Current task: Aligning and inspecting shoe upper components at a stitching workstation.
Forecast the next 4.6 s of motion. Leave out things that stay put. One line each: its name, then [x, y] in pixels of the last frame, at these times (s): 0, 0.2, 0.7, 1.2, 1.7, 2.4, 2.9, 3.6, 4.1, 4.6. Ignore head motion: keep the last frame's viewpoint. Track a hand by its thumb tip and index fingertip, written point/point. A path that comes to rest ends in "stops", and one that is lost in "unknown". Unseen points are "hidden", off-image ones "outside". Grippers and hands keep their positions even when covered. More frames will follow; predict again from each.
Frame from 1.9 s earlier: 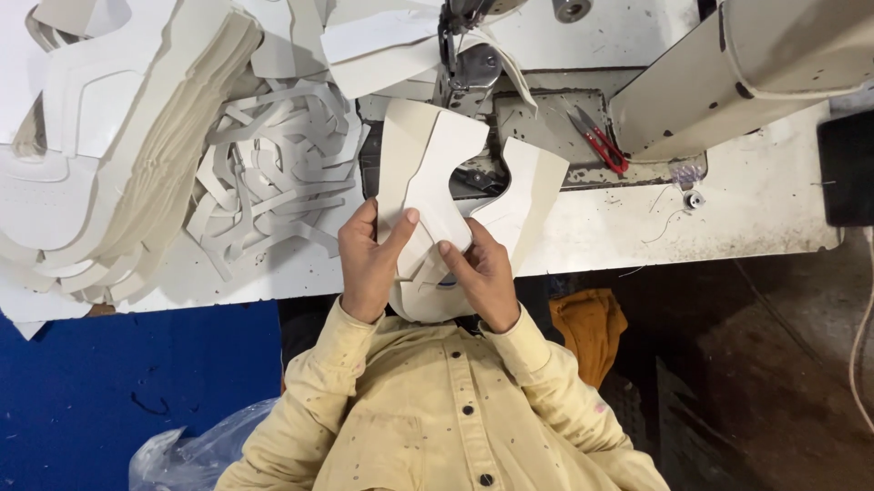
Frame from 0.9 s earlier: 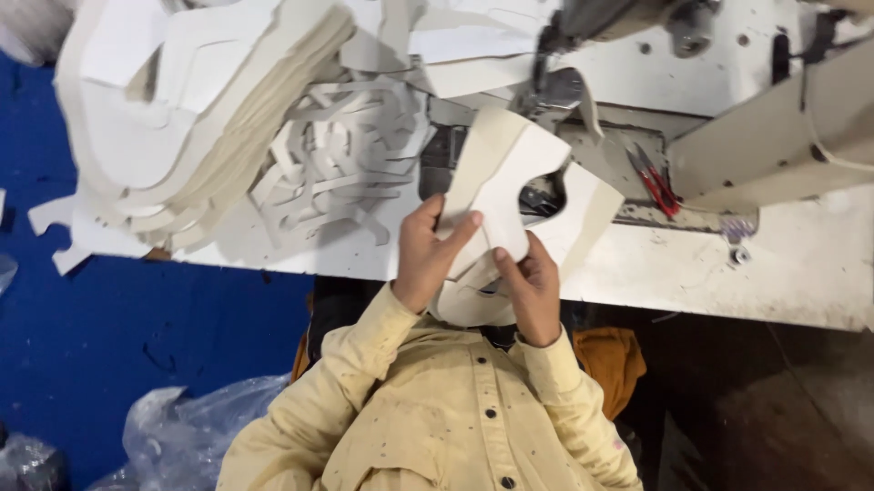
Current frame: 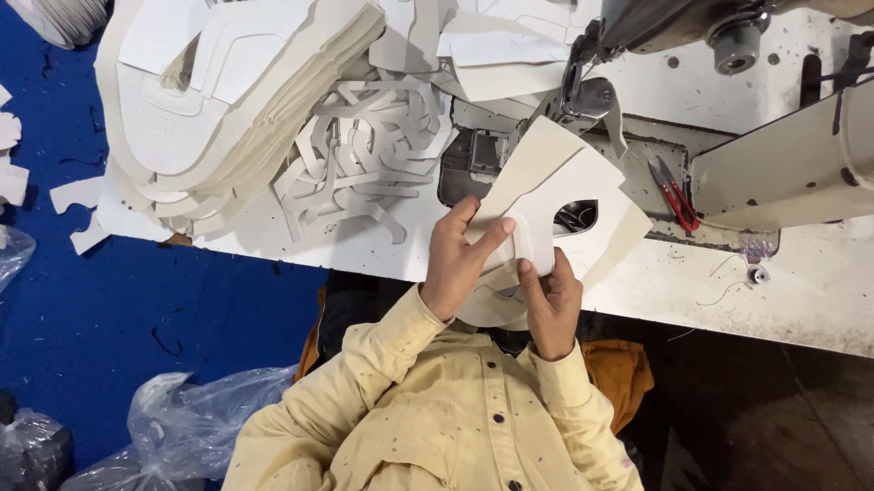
white shoe upper: [544, 218] [560, 209] [543, 166] [534, 151] [539, 127] [541, 126] [515, 148] [511, 140] [505, 151] [560, 201]
left hand: [511, 219]/[489, 230] [530, 203]/[515, 199] [551, 137]/[551, 100] [552, 116]/[558, 82] [544, 99]/[550, 70] [532, 114]/[528, 79] [544, 110]/[526, 78] [544, 88]/[529, 53] [550, 78]/[526, 46] [547, 90]/[543, 44]
right hand: [524, 262]/[524, 254] [532, 256]/[532, 238] [526, 194]/[516, 184] [537, 164]/[521, 157] [523, 138]/[505, 134] [522, 137]/[507, 134] [549, 131]/[532, 133] [560, 108]/[542, 143] [558, 252]/[553, 218] [520, 287]/[541, 252]

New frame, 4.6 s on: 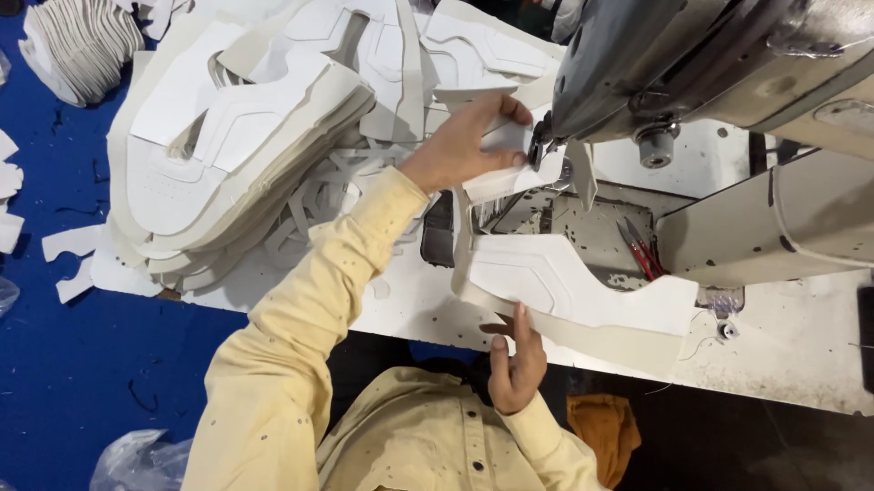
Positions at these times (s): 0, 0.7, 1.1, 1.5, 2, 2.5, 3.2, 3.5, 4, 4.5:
white shoe upper: [539, 259] [533, 226] [533, 226] [533, 226] [533, 226] [533, 226] [538, 234] [558, 252] [559, 246] [528, 226]
white shoe upper: [475, 89] [475, 89] [425, 88] [369, 78] [373, 52] [460, 68] stops
black scissors: hidden hidden [515, 343] [463, 288] [455, 276] hidden hidden hidden [537, 320] [537, 320]
left hand: [525, 162]/[521, 122] [432, 165]/[426, 148] [459, 113]/[457, 128] [416, 148]/[395, 138] [397, 102]/[383, 90] [461, 212]/[441, 163] [531, 190]/[509, 166] stops
right hand: [504, 337]/[523, 304] [577, 321]/[589, 288] [516, 329]/[514, 320] [466, 283]/[475, 293] [467, 293]/[479, 274] [643, 298]/[655, 279] [596, 250]/[640, 220] [590, 273]/[635, 239] [591, 262]/[629, 225] [532, 262]/[543, 215]

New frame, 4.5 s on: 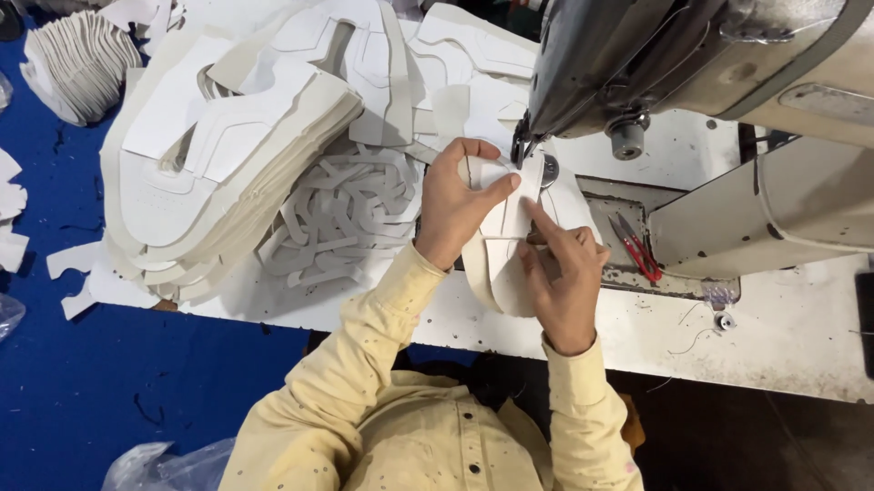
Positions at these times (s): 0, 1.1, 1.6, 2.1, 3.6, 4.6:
white shoe upper: [513, 218] [508, 213] [515, 204] [512, 196] [538, 225] [489, 170]
left hand: [514, 179]/[490, 160] [511, 192]/[492, 152] [510, 197]/[492, 159] [505, 193]/[488, 150] [505, 197]/[492, 151] [475, 232]/[463, 181]
right hand: [520, 254]/[528, 207] [529, 235]/[528, 202] [528, 234]/[532, 203] [523, 233]/[523, 201] [572, 257]/[608, 217] unknown

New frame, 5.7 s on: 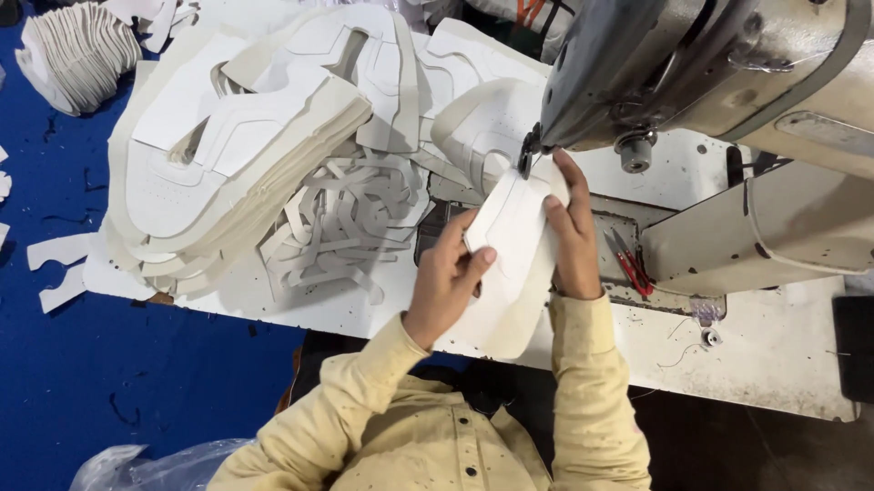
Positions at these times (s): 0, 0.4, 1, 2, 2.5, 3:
white shoe upper: [512, 211] [525, 209] [526, 211] [542, 182] [531, 186] [525, 168]
left hand: [494, 249]/[483, 214] [506, 247]/[503, 214] [503, 235]/[505, 206] [527, 236]/[493, 180] [504, 212]/[496, 170] [506, 149]/[522, 128]
right hand: [551, 195]/[563, 152] [569, 245]/[567, 229] [551, 253]/[548, 243] [548, 216]/[541, 211] [541, 200]/[603, 174] [541, 188]/[580, 159]

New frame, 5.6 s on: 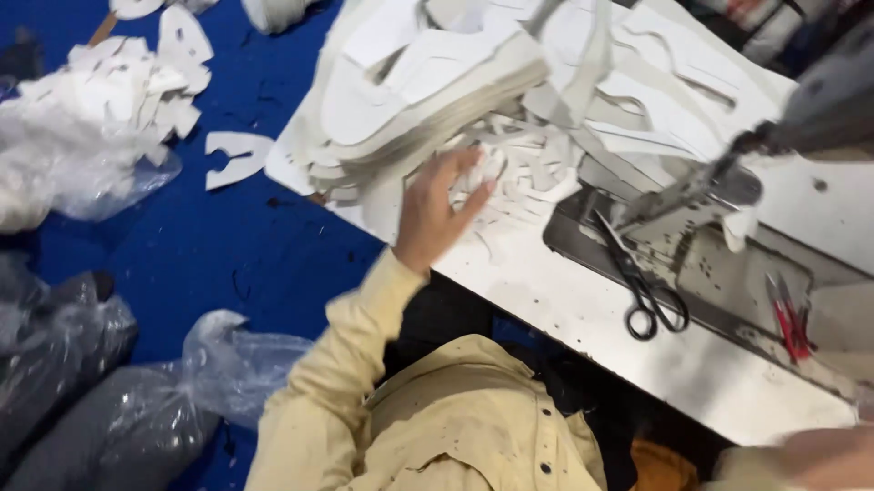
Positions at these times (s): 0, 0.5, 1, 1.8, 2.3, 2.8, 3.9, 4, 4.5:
white shoe upper: [417, 61] [386, 67] [598, 280] [627, 299] [627, 283] [636, 282] [614, 287] stops
small white strip: hidden hidden hidden [442, 207] [492, 255] [597, 296] [578, 313] stops
left hand: [491, 182]/[475, 151] [361, 69]/[304, 46] [513, 300]/[524, 270] [446, 233]/[450, 215] [501, 262]/[492, 254] [593, 308]/[583, 298] [593, 291]/[595, 280] stops
right hand: [831, 391]/[836, 379] [612, 353]/[603, 343] [605, 369]/[616, 342] [614, 346]/[634, 338] [612, 324]/[625, 315] [611, 325]/[618, 298] [600, 326]/[604, 314] stops

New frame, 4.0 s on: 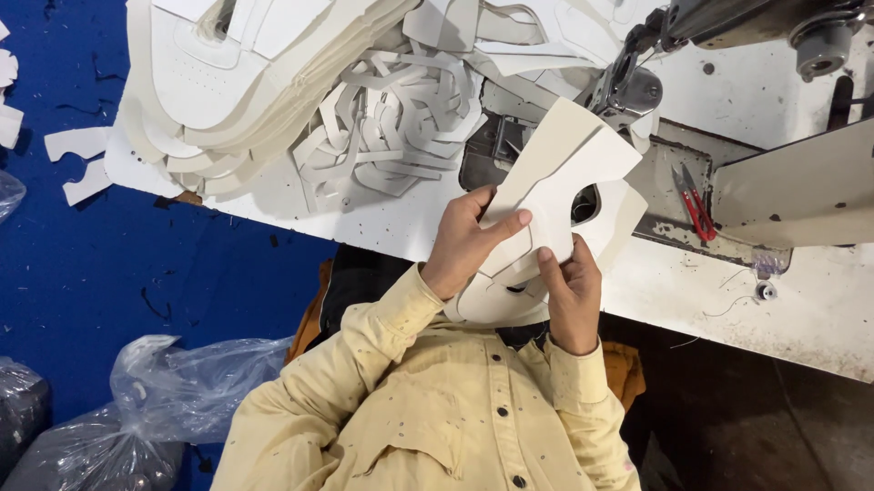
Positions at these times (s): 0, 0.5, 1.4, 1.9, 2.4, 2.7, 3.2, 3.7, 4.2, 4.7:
white shoe upper: [549, 211] [549, 208] [544, 217] [547, 216] [561, 209] [582, 206] [563, 217] [560, 220] [555, 220] [543, 219]
small white strip: [519, 243] [519, 241] [515, 242] [519, 242] [534, 236] [545, 224] [524, 239] [511, 240] stops
left hand: [526, 216]/[527, 205] [528, 215]/[527, 205] [523, 210]/[522, 201] [526, 214]/[523, 207] [535, 210]/[497, 222] [561, 202]/[549, 186] [539, 208]/[532, 198] [526, 208]/[518, 203] [519, 210]/[516, 200] [519, 214]/[516, 209]
right hand: [543, 250]/[544, 236] [543, 248]/[542, 233] [583, 249]/[550, 230] [545, 251]/[541, 238] [546, 252]/[547, 249] [551, 250]/[549, 236] [542, 253]/[539, 240] [530, 248]/[526, 246] stops

